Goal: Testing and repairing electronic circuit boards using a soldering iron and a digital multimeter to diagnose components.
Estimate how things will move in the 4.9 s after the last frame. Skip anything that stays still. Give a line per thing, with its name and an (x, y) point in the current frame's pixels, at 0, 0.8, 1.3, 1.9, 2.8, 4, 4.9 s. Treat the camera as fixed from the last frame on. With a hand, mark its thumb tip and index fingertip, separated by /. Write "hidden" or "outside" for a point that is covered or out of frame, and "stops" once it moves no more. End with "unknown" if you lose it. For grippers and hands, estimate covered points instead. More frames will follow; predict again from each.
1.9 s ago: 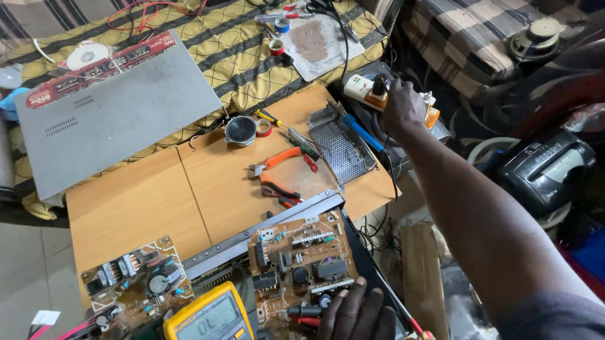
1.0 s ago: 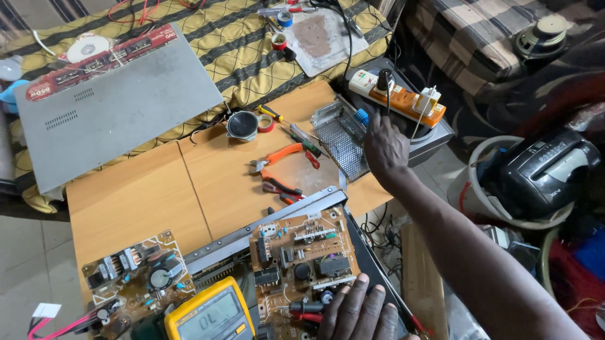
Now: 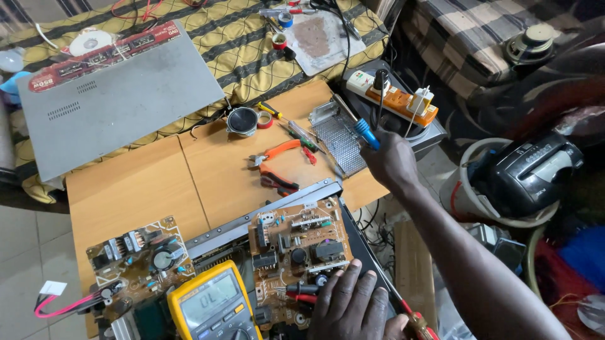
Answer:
blue-handled soldering iron: (363, 128) (440, 190) (544, 219) (434, 231) (421, 182) (193, 127) (112, 194)
left hand: (410, 311)/(381, 291) (417, 339)/(396, 313) outside/(401, 321) (391, 298)/(405, 272) (499, 251)/(457, 224) (289, 147)/(293, 145) (317, 273)/(319, 257)
right hand: (362, 145)/(366, 151) (430, 226)/(428, 218) (464, 266)/(461, 260) (412, 265)/(410, 273) (408, 210)/(409, 214) (490, 199)/(482, 189) (468, 217)/(459, 224)

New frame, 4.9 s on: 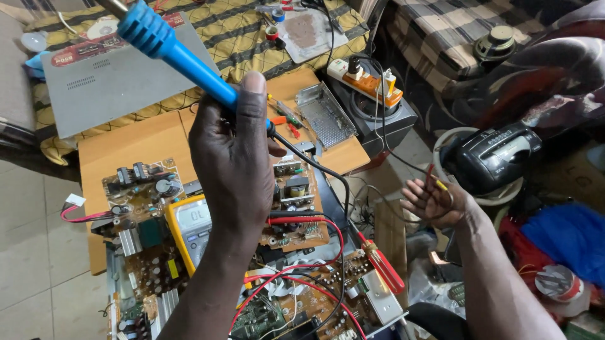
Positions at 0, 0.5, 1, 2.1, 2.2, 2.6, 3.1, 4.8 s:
blue-handled soldering iron: (147, 30) (282, 20) (299, 115) (339, 147) (339, 148) (323, 167) (338, 159) (363, 183)
left hand: (254, 88)/(264, 107) (377, 112)/(358, 160) (384, 133)/(403, 167) (394, 164)/(410, 187) (391, 166)/(409, 177) (374, 179)/(378, 221) (372, 214)/(358, 182) unknown
right hand: (427, 178)/(418, 182) (411, 192)/(420, 206) (407, 190)/(396, 188) (472, 115)/(459, 129) (504, 127)/(471, 168) (390, 210)/(368, 212) (407, 187)/(385, 178) (395, 173)/(389, 180)

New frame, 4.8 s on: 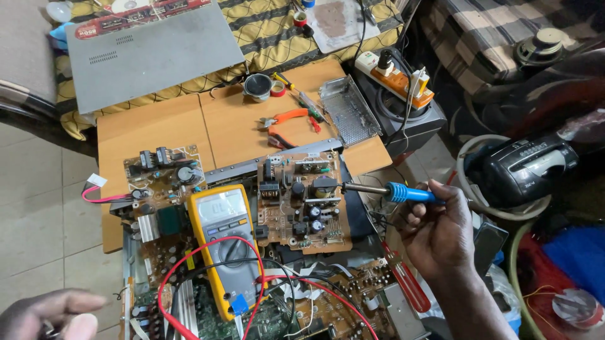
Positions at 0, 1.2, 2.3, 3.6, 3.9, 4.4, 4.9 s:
blue-handled soldering iron: (397, 193) (372, 174) (374, 183) (364, 217) (353, 220) (374, 202) (354, 227)
right hand: (434, 185)/(426, 192) (359, 236)/(379, 208) (425, 204)/(393, 181) (405, 199)/(383, 209) (393, 205)/(369, 213) (412, 192)/(390, 195) (393, 207)/(374, 214)

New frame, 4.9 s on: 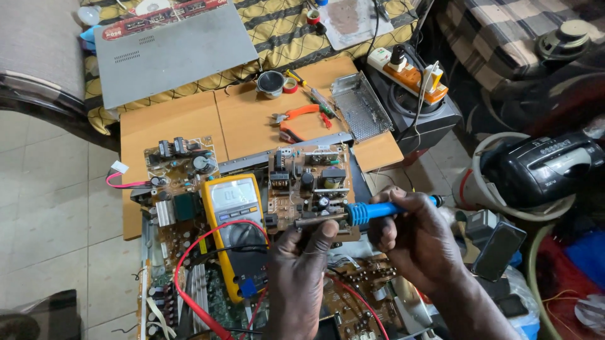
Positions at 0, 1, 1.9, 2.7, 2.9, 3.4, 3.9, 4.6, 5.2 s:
blue-handled soldering iron: (357, 214) (405, 197) (400, 201) (398, 200) (397, 200) (395, 202) (398, 202) (394, 195) (403, 186)
thin solder wire: hidden (294, 286) (314, 228) (295, 258) (289, 264) hidden hidden hidden hidden
left hand: (331, 227)/(336, 224) (310, 263)/(304, 234) (310, 243)/(309, 226) (274, 231)/(278, 228) (257, 241)/(260, 236) (266, 290)/(257, 299) outside outside (110, 268)/(127, 260)
right hand: (397, 195)/(377, 202) (439, 179)/(427, 193) (437, 177)/(421, 196) (431, 179)/(420, 195) (431, 179)/(419, 195) (428, 183)/(416, 198) (429, 182)/(418, 198) (426, 181)/(416, 196) (425, 183)/(420, 193)

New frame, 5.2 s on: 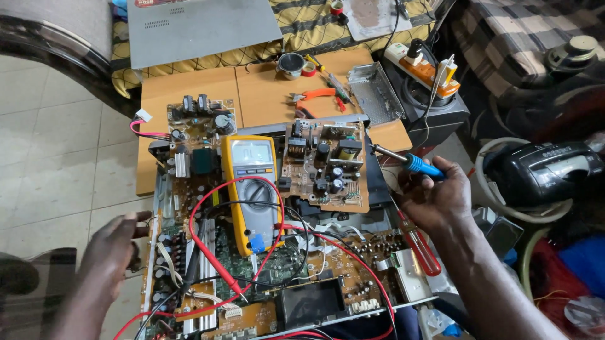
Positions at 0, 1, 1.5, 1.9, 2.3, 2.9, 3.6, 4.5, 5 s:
blue-handled soldering iron: (414, 163) (407, 170) (405, 174) (404, 175) (407, 175) (400, 175) (395, 176) (406, 168) (409, 136)
left hand: (125, 213)/(140, 212) (158, 202)/(171, 208) (156, 205)/(171, 210) (155, 204)/(168, 210) (155, 202)/(167, 214) (154, 185)/(164, 193) (334, 151)/(329, 170) (327, 171)/(328, 161) (337, 178)/(336, 176)
right hand: (436, 161)/(430, 169) (425, 165)/(419, 174) (420, 170)/(406, 178) (422, 172)/(410, 184) (427, 167)/(413, 176) (434, 158)/(427, 165) (431, 158)/(428, 166) (435, 152)/(429, 163) (456, 136)/(425, 132)

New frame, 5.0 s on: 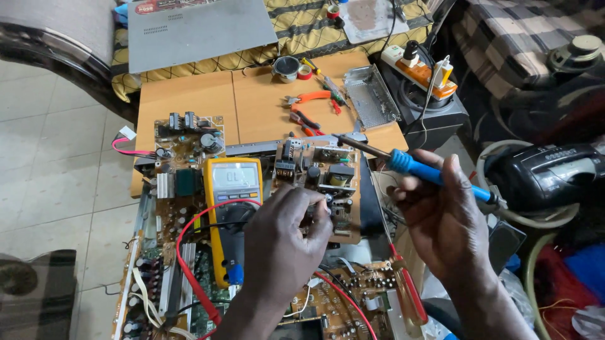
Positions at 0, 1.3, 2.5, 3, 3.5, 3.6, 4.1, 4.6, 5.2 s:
blue-handled soldering iron: (399, 161) (391, 176) (394, 170) (407, 178) (409, 202) (408, 200) stops
thin solder wire: hidden (287, 195) hidden (302, 192) (311, 200) (315, 200) (326, 199) (303, 186) (306, 183)
left hand: (321, 207)/(320, 205) (282, 198)/(277, 203) (279, 194)/(274, 200) (300, 197)/(300, 198) (306, 208)/(308, 201) (308, 207)/(310, 202) (314, 207)/(319, 201) (298, 192)/(304, 193) (310, 192)/(307, 197)
right hand: (450, 164)/(417, 157) (429, 175)/(407, 167) (427, 172)/(416, 185) (448, 164)/(432, 174) (447, 189)/(430, 194) (443, 190)/(427, 196) (440, 188)/(425, 194) stops

